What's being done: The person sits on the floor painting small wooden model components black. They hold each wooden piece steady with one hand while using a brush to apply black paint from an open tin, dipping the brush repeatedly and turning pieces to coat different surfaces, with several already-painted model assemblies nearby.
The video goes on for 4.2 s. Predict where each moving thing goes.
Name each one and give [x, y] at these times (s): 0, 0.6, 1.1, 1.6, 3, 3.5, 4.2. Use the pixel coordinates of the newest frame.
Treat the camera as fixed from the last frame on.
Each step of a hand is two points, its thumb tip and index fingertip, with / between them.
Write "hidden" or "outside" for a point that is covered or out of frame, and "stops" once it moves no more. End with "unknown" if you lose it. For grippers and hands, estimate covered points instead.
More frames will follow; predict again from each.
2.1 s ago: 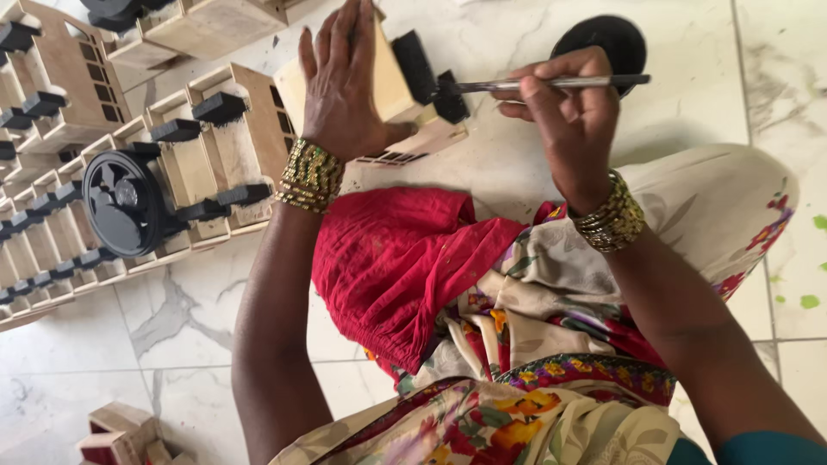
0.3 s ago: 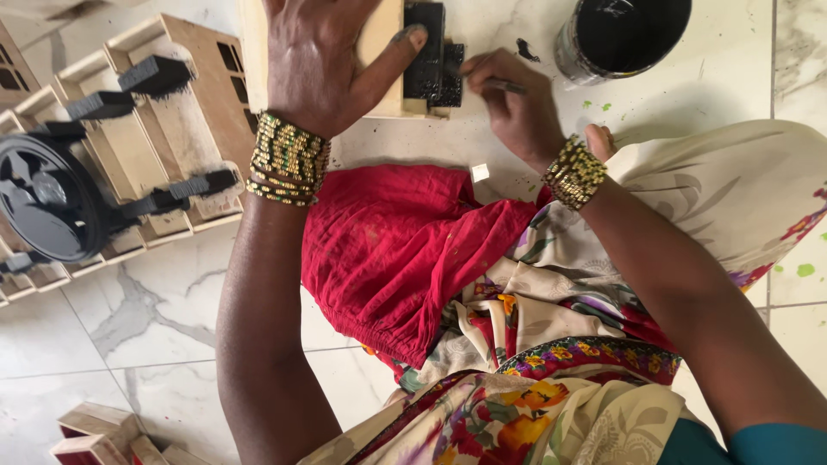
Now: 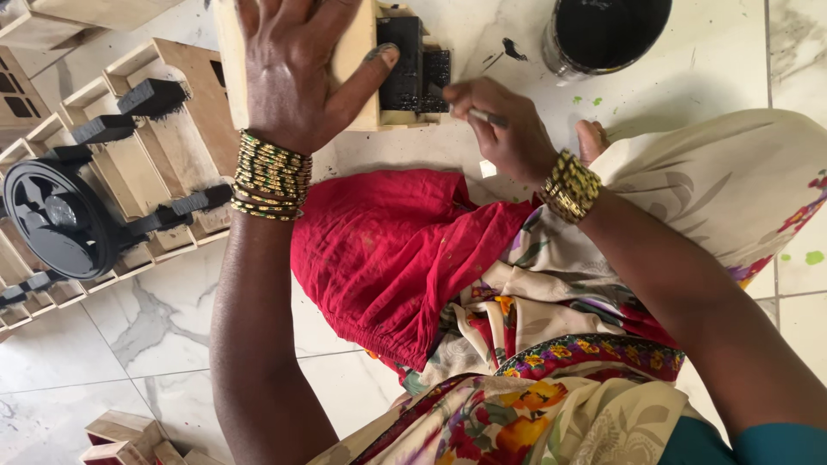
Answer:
thin paintbrush: [470, 111] [463, 116] [485, 97] [478, 86] [455, 114] [480, 86] [488, 57]
right hand: [466, 108]/[463, 112] [458, 116]/[458, 118] [484, 93]/[483, 102] [481, 78]/[477, 90] [457, 118]/[454, 116] [482, 86]/[478, 89] [491, 49]/[481, 64]

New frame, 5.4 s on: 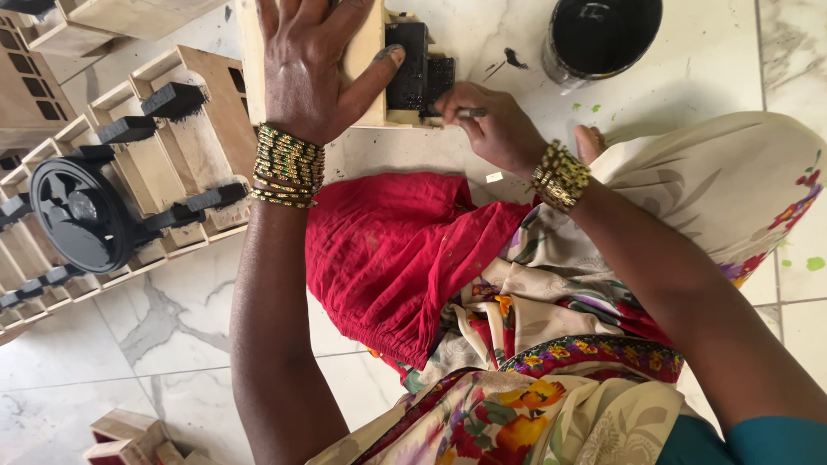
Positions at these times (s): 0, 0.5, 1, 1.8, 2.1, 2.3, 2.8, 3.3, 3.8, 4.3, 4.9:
wooden toy vehicle with black blocks: [362, 62] [357, 58] [356, 58] [358, 59] [365, 61] [363, 62] [366, 64] [366, 60] [342, 55] [340, 55] [350, 63]
thin paintbrush: [459, 114] [449, 121] [455, 120] [469, 87] [486, 59] [483, 89] [482, 72] [495, 80] [493, 87] [481, 101] [466, 114]
left hand: [385, 61]/outside [383, 59]/outside [382, 60]/outside [384, 61]/outside [391, 72]/outside [383, 69]/outside [385, 70]/outside [390, 64]/outside [345, 51]/outside [331, 61]/outside [365, 60]/[349, 1]
right hand: [459, 115]/[455, 116] [445, 116]/[441, 125] [463, 118]/[457, 121] [448, 93]/[461, 89] [471, 64]/[472, 68] [466, 92]/[476, 91] [468, 74]/[470, 87] [489, 75]/[489, 78] [481, 87]/[486, 86] [467, 104]/[477, 100] [454, 119]/[464, 114]

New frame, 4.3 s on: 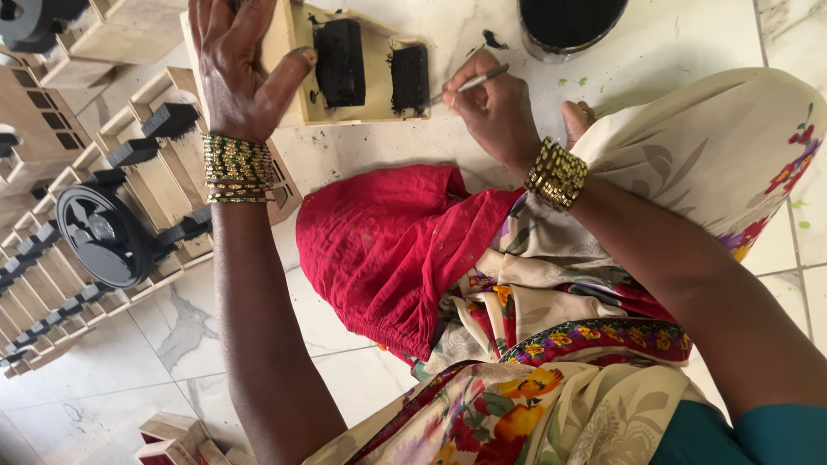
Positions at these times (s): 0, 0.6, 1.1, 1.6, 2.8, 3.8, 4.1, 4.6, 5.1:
wooden toy vehicle with black blocks: [313, 59] [322, 66] [334, 86] [326, 112] [327, 67] [336, 64] [335, 60] [330, 62] [329, 63]
thin paintbrush: [463, 88] [450, 103] [492, 53] [488, 64] [480, 74] [491, 65] [501, 50] [483, 89] [469, 94]
left hand: [304, 66]/outside [336, 61]/[314, 5] [360, 103]/[356, 20] [373, 167]/[356, 100] [360, 73]/outside [352, 50]/[329, 1] [352, 45]/outside [348, 50]/outside unknown
right hand: [450, 92]/[459, 87] [438, 109]/[447, 103] [483, 53]/[488, 53] [469, 75]/[478, 70] [455, 76]/[466, 72] [476, 62]/[487, 61] [484, 45]/[497, 43] [465, 95]/[477, 89] [462, 88]/[465, 89]

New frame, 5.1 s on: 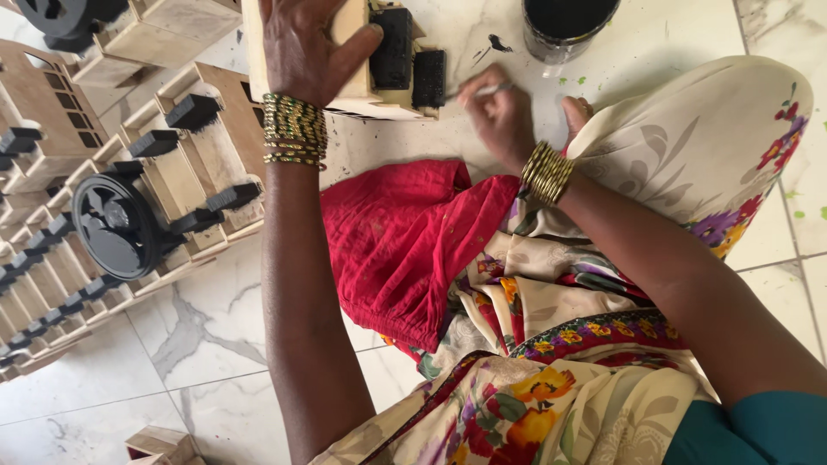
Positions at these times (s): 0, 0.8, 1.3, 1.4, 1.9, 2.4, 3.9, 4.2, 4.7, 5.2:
thin paintbrush: [476, 93] [472, 88] [484, 68] [480, 92] [497, 81] [537, 35] [444, 68] [438, 106] [447, 17] [444, 37]
right hand: [470, 88]/[473, 87] [455, 92]/[464, 87] [472, 67]/[476, 68] [470, 84]/[478, 86] [483, 85]/[493, 77] [526, 34]/[549, 22] [407, 66]/[426, 63] [413, 104]/[429, 100] [413, 12]/[432, 11] [413, 29]/[429, 31]

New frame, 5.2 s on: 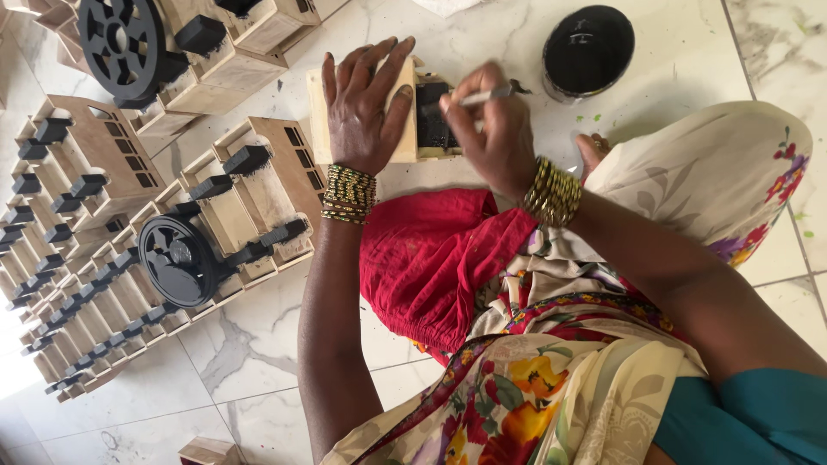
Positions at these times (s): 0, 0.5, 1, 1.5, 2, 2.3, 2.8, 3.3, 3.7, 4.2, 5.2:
wooden toy vehicle with black blocks: [388, 111] [392, 111] [393, 111] [394, 118] [388, 141] [386, 143] [387, 144] [386, 162] [382, 164] [384, 157] [383, 151]
thin paintbrush: [476, 98] [471, 74] [467, 144] [495, 139] [629, 24] [615, 37] [689, 6] [634, 58] [514, 133] [485, 168] [475, 190]
left hand: [407, 90]/[406, 40] [407, 91]/[407, 41] [404, 92]/[406, 42] [400, 96]/[410, 55] [416, 121]/[411, 95] [422, 117]/[417, 87] [421, 118]/[417, 91] [389, 141]/[389, 117] [388, 162]/[385, 138] [397, 171]/[398, 146] [396, 134]/[398, 111]
right hand: [449, 93]/[463, 94] [448, 67]/[464, 67] [449, 144]/[463, 141] [475, 134]/[484, 133] [622, 25]/[616, 30] [609, 34]/[601, 44] [690, 8]/outside [633, 60]/[656, 45] [496, 145]/[513, 135] [479, 167]/[480, 169] [468, 180]/[461, 182]

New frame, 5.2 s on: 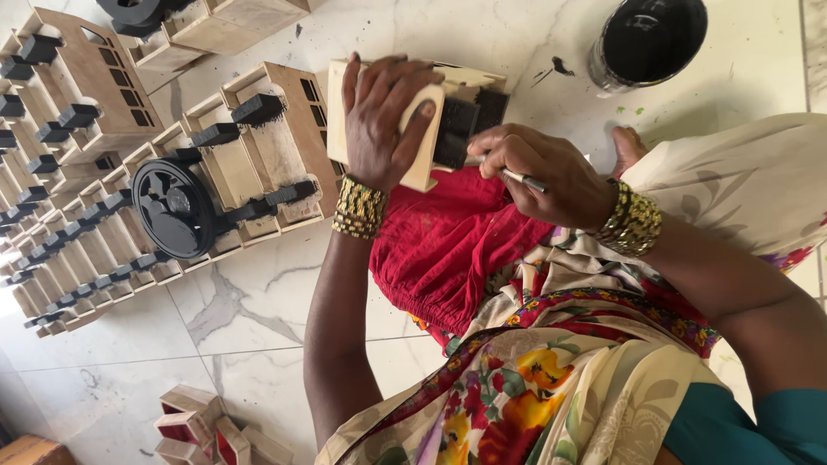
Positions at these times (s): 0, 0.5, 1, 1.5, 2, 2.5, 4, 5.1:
wooden toy vehicle with black blocks: [413, 119] [423, 93] [430, 78] [434, 80] [429, 77] [431, 75] [427, 83] [401, 85]
thin paintbrush: [509, 174] [531, 107] [546, 110] [504, 163] [572, 133] [567, 89] [642, 110] [536, 78]
left hand: [431, 102]/[436, 76] [459, 64]/[465, 37] [466, 48]/[474, 23] [465, 49]/[474, 25] [474, 41]/[478, 19] [482, 36]/[485, 14] [472, 14]/outside [389, 48]/[381, 11]
right hand: [502, 162]/[497, 164] [512, 107]/[515, 107] [518, 110]/[525, 116] [502, 163]/[502, 163] [552, 128]/[559, 136] [541, 85]/[548, 89] [629, 111]/[655, 103] [526, 79]/[540, 72]

